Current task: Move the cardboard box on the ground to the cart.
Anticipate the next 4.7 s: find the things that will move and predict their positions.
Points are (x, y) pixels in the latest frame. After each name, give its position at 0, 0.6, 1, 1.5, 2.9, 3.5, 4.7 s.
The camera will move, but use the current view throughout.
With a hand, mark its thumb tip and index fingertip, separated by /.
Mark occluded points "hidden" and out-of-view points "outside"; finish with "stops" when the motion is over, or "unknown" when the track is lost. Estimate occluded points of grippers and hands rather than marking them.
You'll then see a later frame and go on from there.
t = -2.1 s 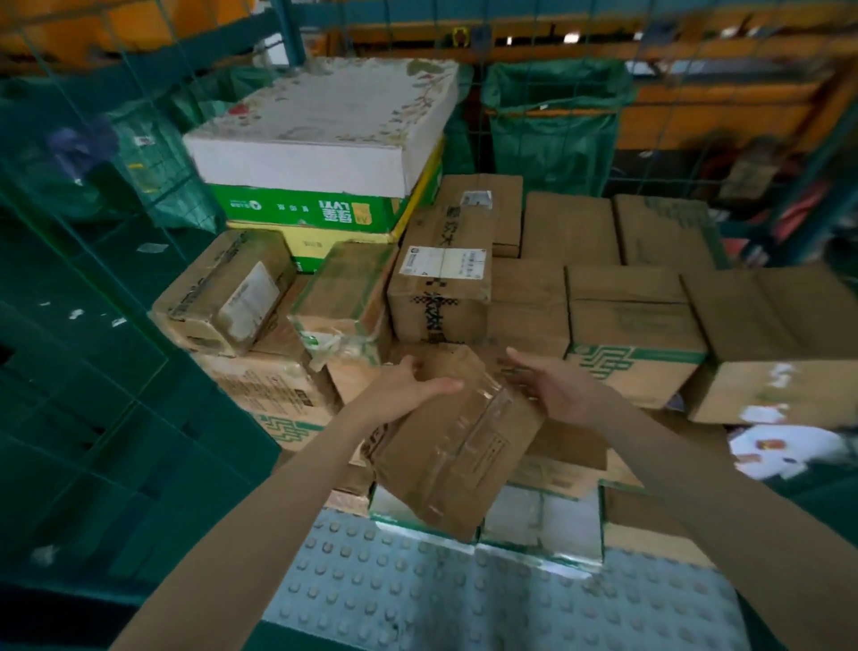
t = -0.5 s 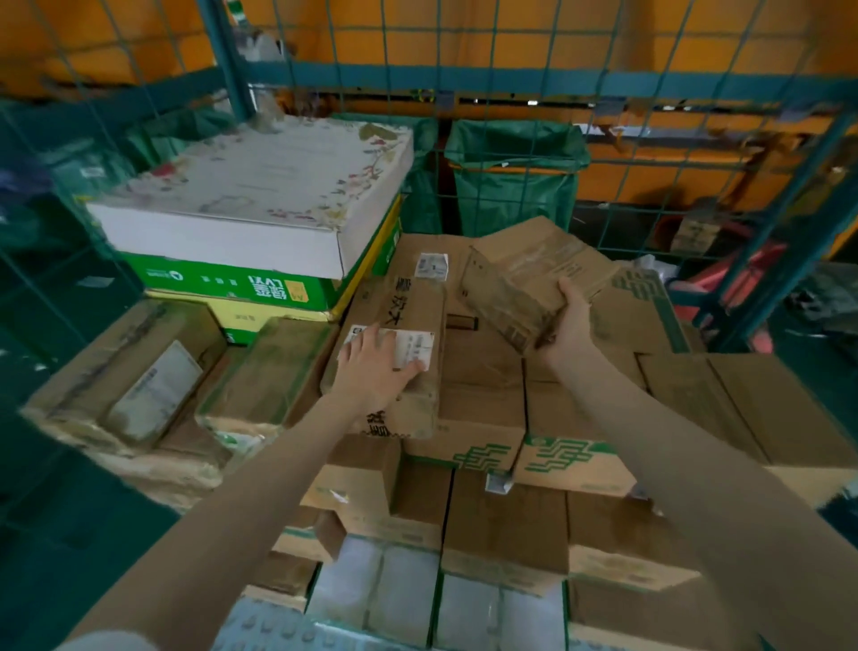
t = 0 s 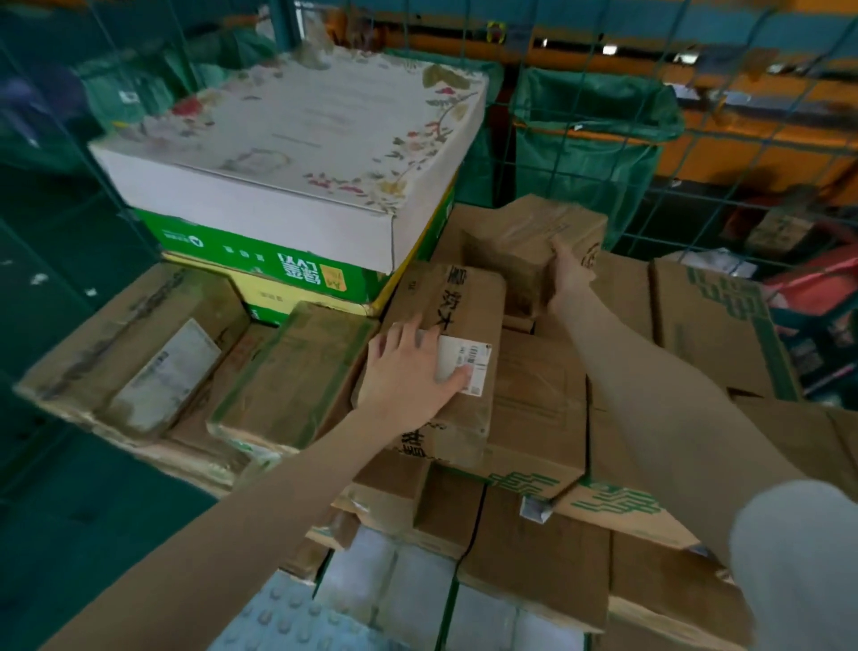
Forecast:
brown box with clear tape: (534, 251) (477, 229) stops
left hand: (467, 361)/(435, 321) (467, 363)/(438, 322) (462, 360)/(436, 327) (485, 423)/(490, 411) outside unknown
right hand: (547, 234)/(572, 268) (502, 244)/(499, 265) (529, 300)/(527, 311) (606, 481)/(577, 479) unknown

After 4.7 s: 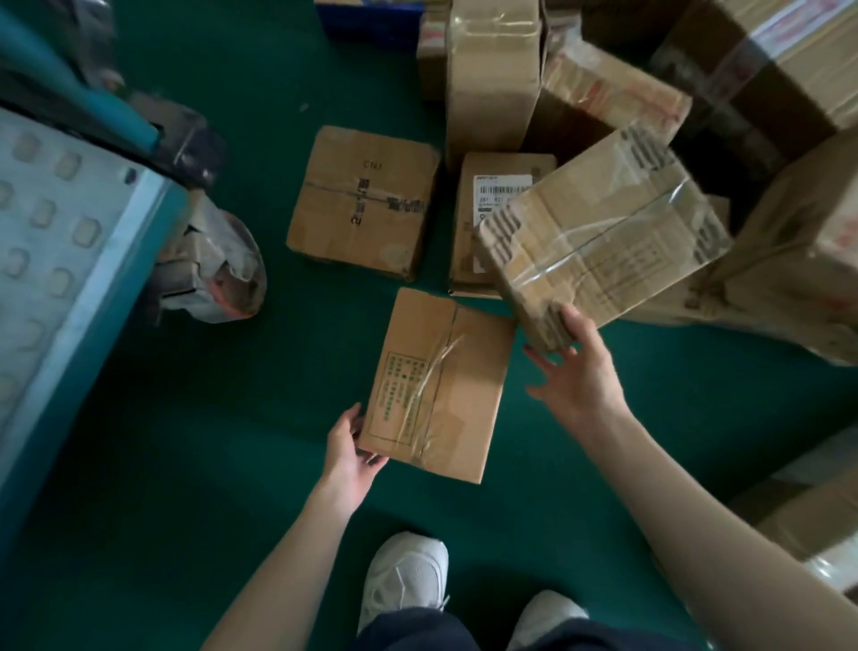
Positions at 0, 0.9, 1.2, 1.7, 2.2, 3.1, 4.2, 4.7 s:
brown box with green print: (437, 384) outside hidden hidden hidden hidden hidden hidden

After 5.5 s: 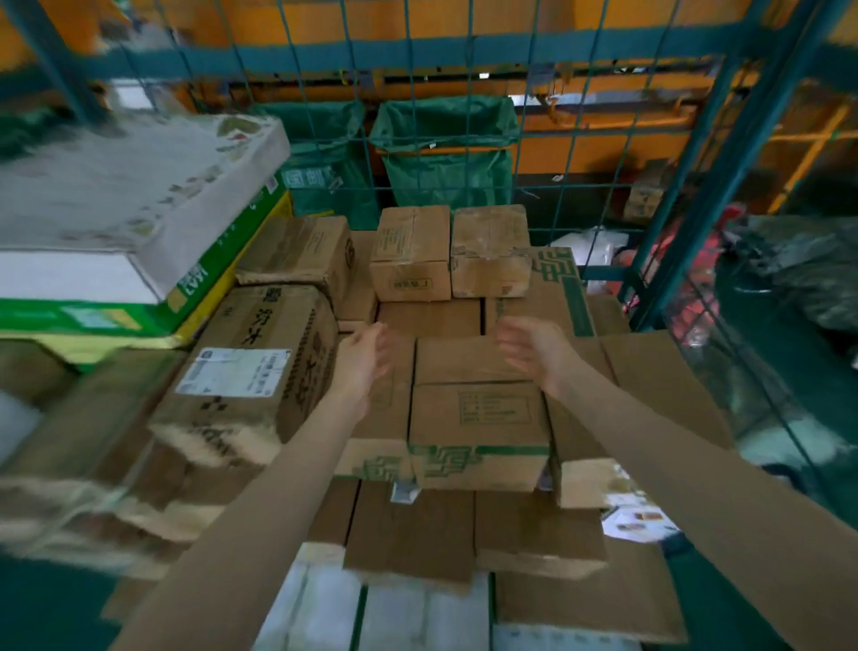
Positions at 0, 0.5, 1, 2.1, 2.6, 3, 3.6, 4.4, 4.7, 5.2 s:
left hand: (379, 327)/(386, 330) (351, 466)/(368, 465) outside unknown
right hand: (505, 322)/(498, 324) (495, 489)/(477, 487) outside unknown

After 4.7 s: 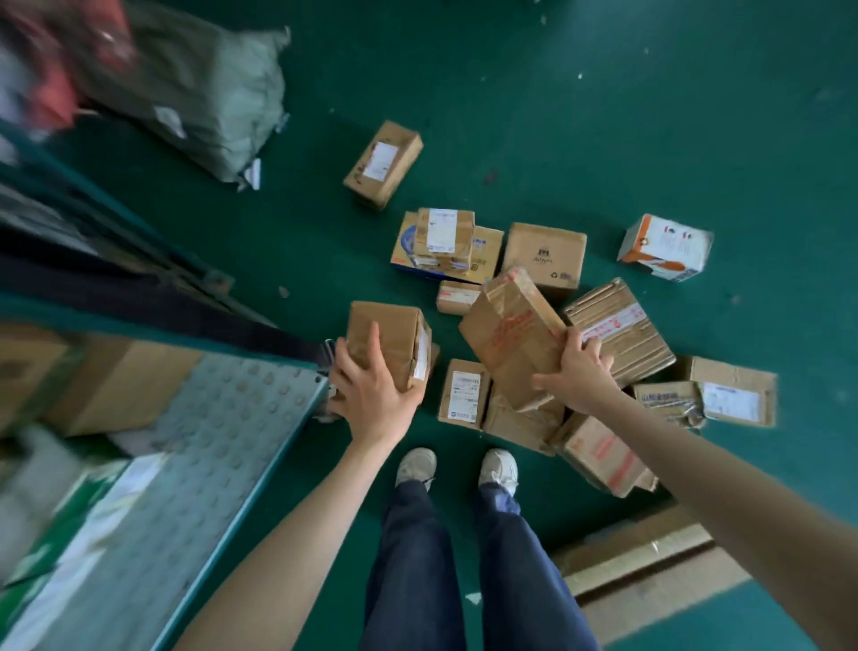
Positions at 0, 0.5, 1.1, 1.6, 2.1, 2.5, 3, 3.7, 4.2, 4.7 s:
brown box with long white label: (389, 346) (205, 509) outside outside outside outside outside outside outside outside
brown box with red print: (516, 336) (358, 442) (15, 594) outside outside outside outside outside outside outside
left hand: (418, 386)/(370, 326) (249, 542)/(152, 499) outside outside outside outside outside outside outside outside
right hand: (532, 376)/(572, 326) (386, 491)/(404, 401) outside/(45, 548) outside outside outside outside outside outside outside

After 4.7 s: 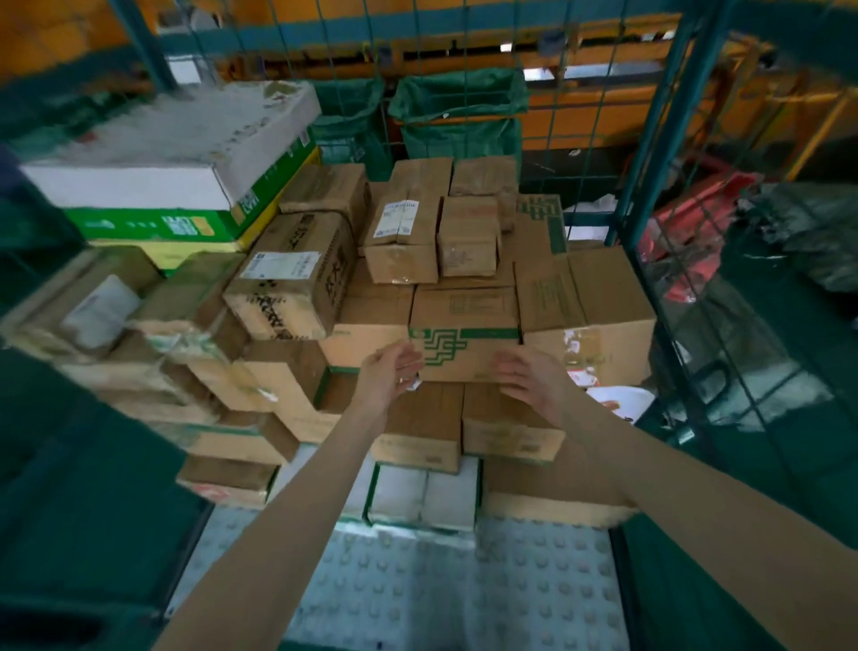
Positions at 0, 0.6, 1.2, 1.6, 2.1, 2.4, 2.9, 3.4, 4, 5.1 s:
left hand: (404, 344)/(419, 352) (401, 439)/(419, 451) outside outside outside outside outside outside outside outside
right hand: (502, 349)/(490, 360) (510, 470)/(495, 473) outside outside outside outside outside outside outside outside

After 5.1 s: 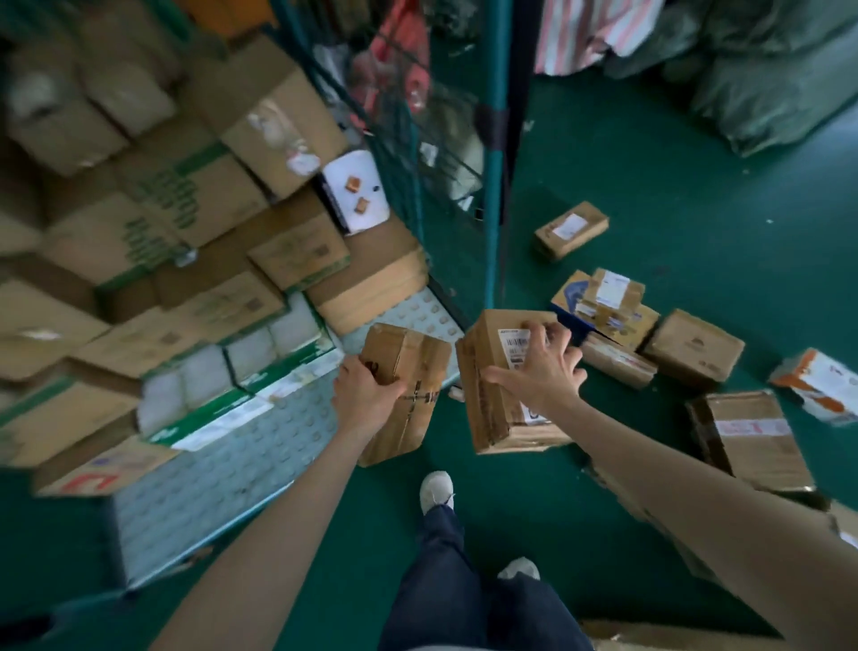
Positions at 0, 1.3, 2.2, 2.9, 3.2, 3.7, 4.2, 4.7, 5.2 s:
flat square box with black lettering: (402, 392) (77, 128) (59, 62) outside (142, 14) (191, 30) (201, 40) (205, 42) (207, 44)
small box with barcode label: (516, 381) (190, 42) (214, 45) outside outside outside outside outside (246, 11)
left hand: (404, 381)/(360, 365) outside (44, 75)/(60, 117) (90, 7)/(98, 53) (163, 17)/(167, 46) (187, 40)/(205, 73) (193, 43)/(184, 38) (211, 45)/(190, 46) (214, 52)/(193, 47)
right hand: (481, 370)/(527, 327) (143, 36)/outside (190, 70)/(209, 25) outside outside outside outside outside (236, 16)/(263, 7)

